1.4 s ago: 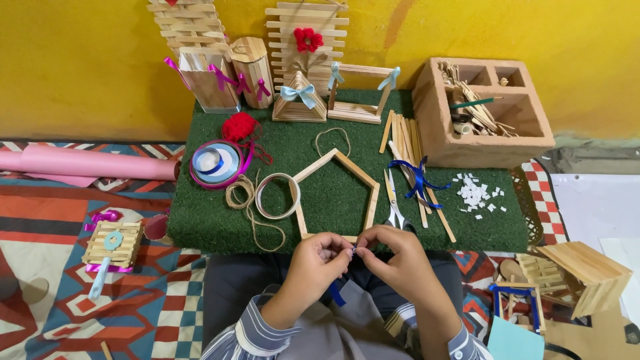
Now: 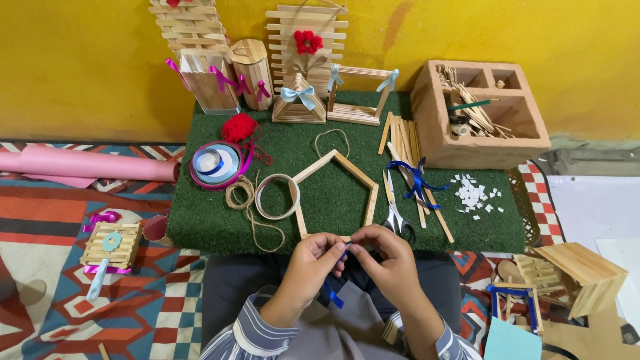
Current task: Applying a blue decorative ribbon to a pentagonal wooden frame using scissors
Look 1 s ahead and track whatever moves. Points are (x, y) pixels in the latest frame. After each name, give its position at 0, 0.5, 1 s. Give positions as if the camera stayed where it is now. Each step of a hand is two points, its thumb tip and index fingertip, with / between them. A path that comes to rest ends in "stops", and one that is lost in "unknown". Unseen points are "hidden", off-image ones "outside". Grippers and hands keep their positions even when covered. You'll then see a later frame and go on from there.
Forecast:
short blue ribbon piece: (337, 275) (338, 276) (346, 262)
left hand: (342, 246)/(345, 248) (345, 253)/(349, 252) (345, 262)/(347, 254)

